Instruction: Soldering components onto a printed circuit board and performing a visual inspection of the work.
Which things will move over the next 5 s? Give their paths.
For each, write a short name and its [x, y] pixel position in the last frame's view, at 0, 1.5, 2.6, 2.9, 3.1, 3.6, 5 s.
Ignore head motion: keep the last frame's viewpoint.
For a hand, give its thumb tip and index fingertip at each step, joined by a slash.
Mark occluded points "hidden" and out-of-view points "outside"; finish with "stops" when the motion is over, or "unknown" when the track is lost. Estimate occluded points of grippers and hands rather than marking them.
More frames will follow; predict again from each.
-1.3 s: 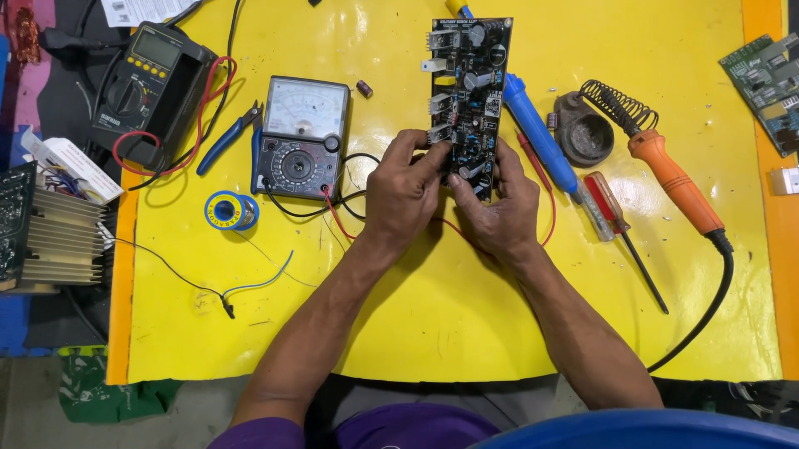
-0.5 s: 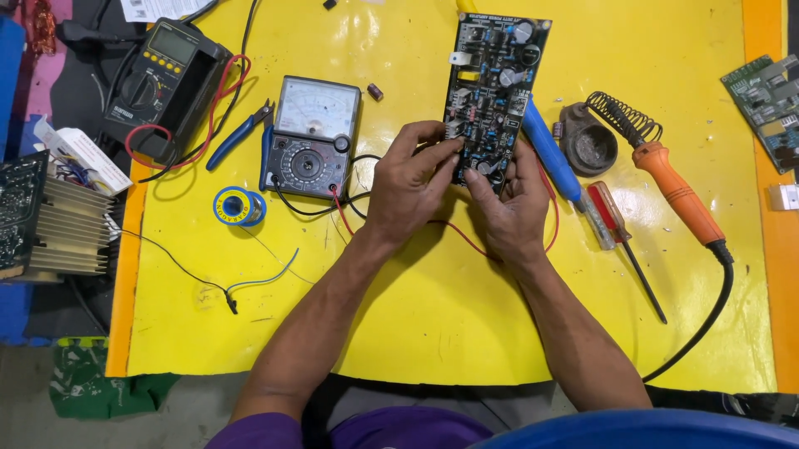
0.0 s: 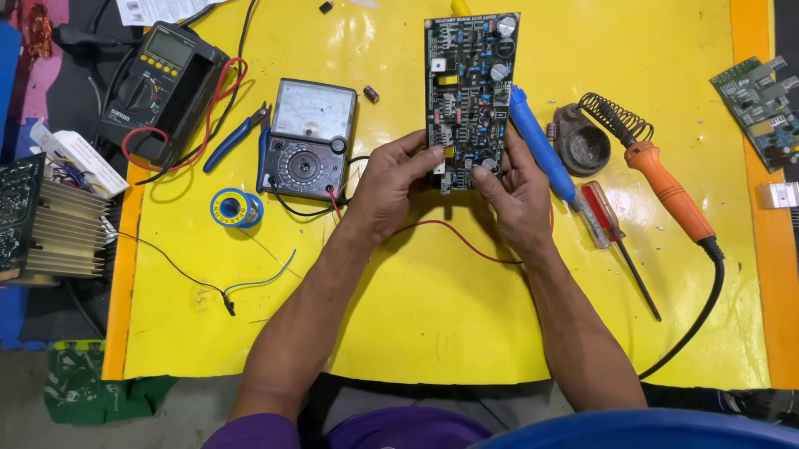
black populated circuit board: [469, 102] [474, 107] [474, 107] [480, 109] [485, 109] stops
small yellow box capacitor: [448, 152] [478, 157] [481, 154] [486, 155] [484, 155] stops
left hand: [445, 151]/[451, 127] [451, 164]/[463, 128] [455, 165]/[465, 126] stops
right hand: [472, 158]/[497, 106] [484, 162]/[488, 155] [483, 161]/[484, 145] [488, 155]/[492, 143] [491, 155]/[494, 146] [486, 156]/[485, 156] [488, 159]/[484, 156]

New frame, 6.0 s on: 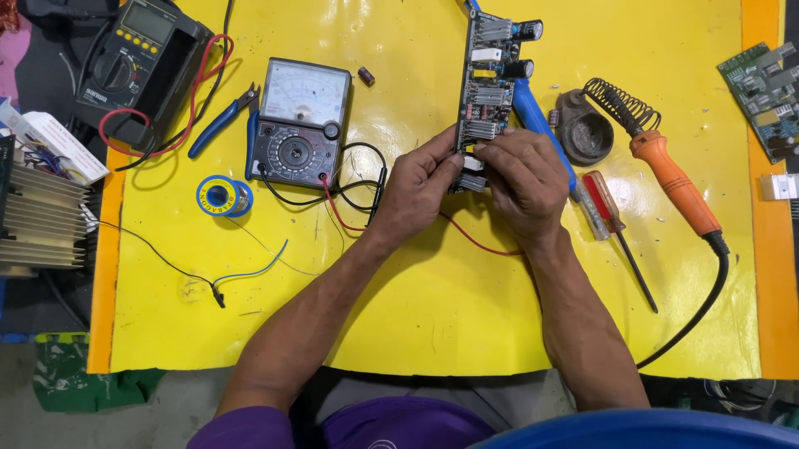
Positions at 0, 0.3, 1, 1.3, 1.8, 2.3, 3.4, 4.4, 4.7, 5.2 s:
left hand: [461, 156]/[473, 115] [460, 156]/[474, 116] [457, 157]/[472, 119] [458, 157]/[475, 118] [456, 156]/[469, 121] [450, 155]/[463, 121] [466, 160]/[470, 125] [454, 150]/[462, 114] [447, 145]/[461, 111] [447, 147]/[461, 114]
right hand: [482, 149]/[476, 150] [483, 149]/[475, 150] [484, 147]/[477, 149] [482, 146]/[476, 149] [469, 149]/[465, 156] [469, 151]/[461, 151] [462, 137]/[489, 123] [456, 145]/[508, 111] [475, 145]/[493, 130] [470, 148]/[476, 143]

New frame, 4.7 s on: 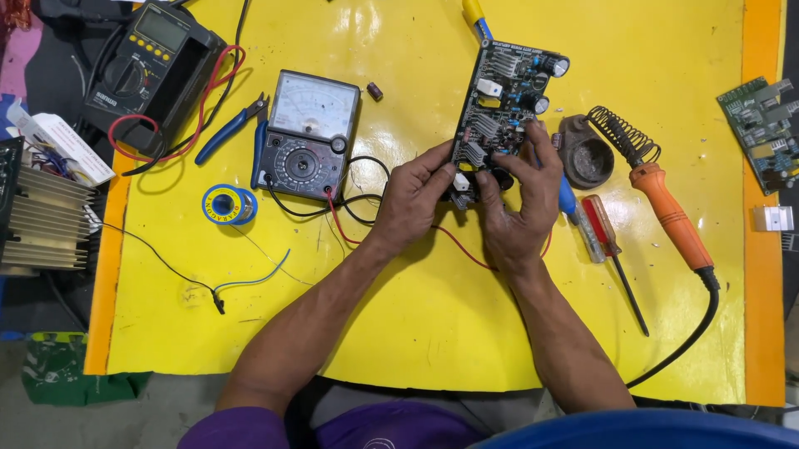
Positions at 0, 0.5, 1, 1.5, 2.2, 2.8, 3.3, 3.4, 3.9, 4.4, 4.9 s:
black populated circuit board: [498, 125] [495, 126] [487, 127] [455, 137] stops
small yellow box capacitor: [466, 167] [467, 169] [468, 167] [498, 155] [478, 170] [485, 179] [482, 186] stops
left hand: [453, 167]/[468, 135] [452, 169]/[468, 137] [453, 167]/[470, 138] [427, 163]/[424, 133] [468, 175]/[474, 163] [475, 186]/[481, 166] [473, 192]/[480, 177] stops
right hand: [481, 169]/[499, 157] [475, 171]/[482, 167] [475, 169]/[482, 164] [501, 162]/[502, 162] [482, 175]/[482, 178] [488, 181]/[487, 187] [484, 187]/[484, 191] [483, 187]/[483, 193] [479, 193]/[478, 198] stops

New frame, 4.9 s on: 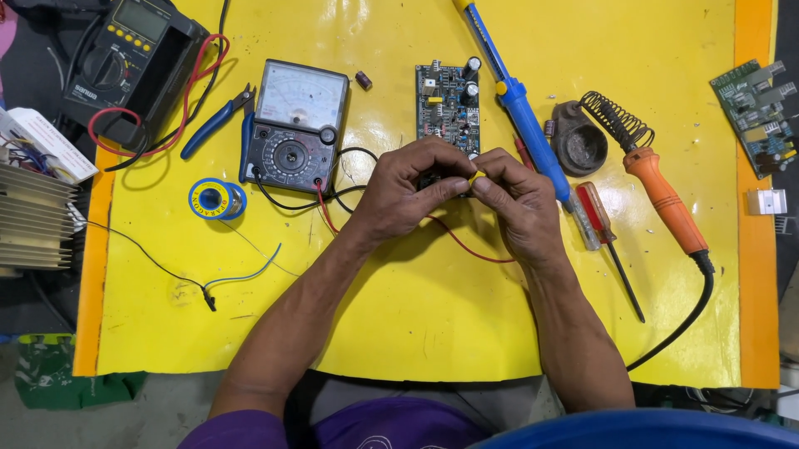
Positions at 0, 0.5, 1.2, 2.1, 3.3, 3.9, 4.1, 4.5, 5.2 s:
black populated circuit board: [447, 127] [447, 127] [444, 133] [442, 123] [509, 111] [507, 112] [506, 112] [499, 113] [484, 119]
small yellow box capacitor: [476, 178] [479, 170] [458, 146] [452, 147] [466, 148] [466, 148] [467, 149] [463, 152] [439, 154]
left hand: [467, 184]/[474, 169] [466, 185]/[476, 153] [434, 168]/[410, 141] [428, 187]/[433, 149] [457, 183]/[455, 129] [462, 184]/[456, 133] [461, 185]/[456, 133] [466, 190]/[457, 144] [427, 150]/[426, 137]
right hand: [476, 179]/[473, 187] [477, 174]/[478, 182] [459, 147]/[467, 154] [455, 153]/[460, 153] [475, 155]/[477, 150] [474, 155]/[478, 151] [473, 155]/[477, 153] [470, 156]/[469, 155] [499, 161]/[512, 139]

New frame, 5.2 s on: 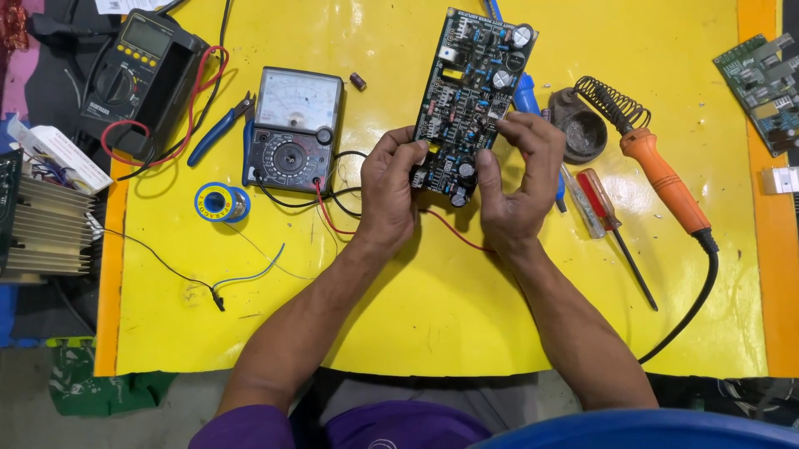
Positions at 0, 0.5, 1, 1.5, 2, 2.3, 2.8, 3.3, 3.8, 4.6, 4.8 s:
black populated circuit board: [469, 107] [470, 111] [480, 103] [484, 101] [486, 100] [478, 101] [473, 93] [484, 100] [484, 104] stops
small yellow box capacitor: [432, 147] [435, 149] [440, 141] [439, 138] [439, 137] [443, 137] [442, 140] [453, 149] stops
left hand: [420, 143]/[419, 132] [421, 145]/[423, 136] [434, 141]/[418, 124] [439, 151]/[432, 136] [440, 149]/[432, 135] [429, 137]/[418, 117] [414, 142]/[427, 125] [428, 147]/[444, 127] [425, 147]/[441, 130] stops
right hand: [487, 148]/[500, 125] [477, 147]/[480, 116] [476, 146]/[484, 116] [476, 153]/[489, 120] [477, 150]/[490, 117] [484, 137]/[486, 108] [504, 132]/[517, 102] [458, 152]/[463, 148] stops

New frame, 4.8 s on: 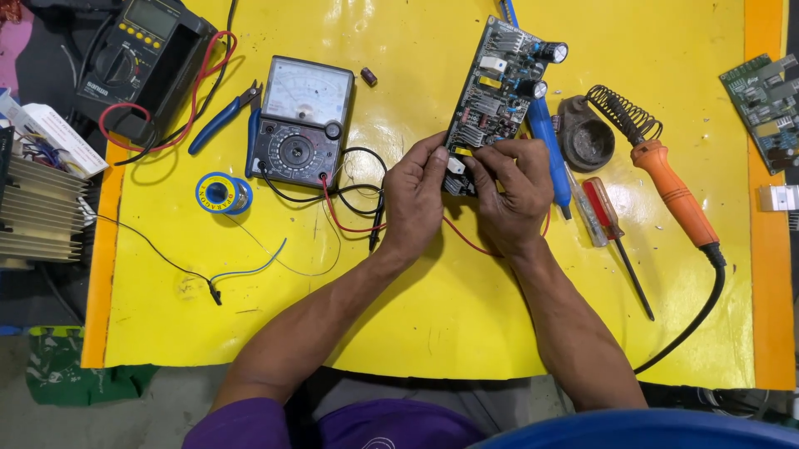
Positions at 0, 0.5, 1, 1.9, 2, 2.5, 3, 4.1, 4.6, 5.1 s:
left hand: [433, 149]/[449, 132] [436, 151]/[454, 132] [437, 153]/[454, 130] [443, 160]/[459, 132] [444, 159]/[458, 130] [460, 157]/[460, 138] [437, 146]/[438, 134] [450, 146]/[446, 128] stops
right hand: [472, 153]/[475, 149] [472, 154]/[477, 151] [474, 155]/[479, 149] [474, 157]/[480, 146] [475, 158]/[479, 150] [463, 160]/[469, 162] [485, 167]/[519, 128] [468, 173]/[495, 123] stops

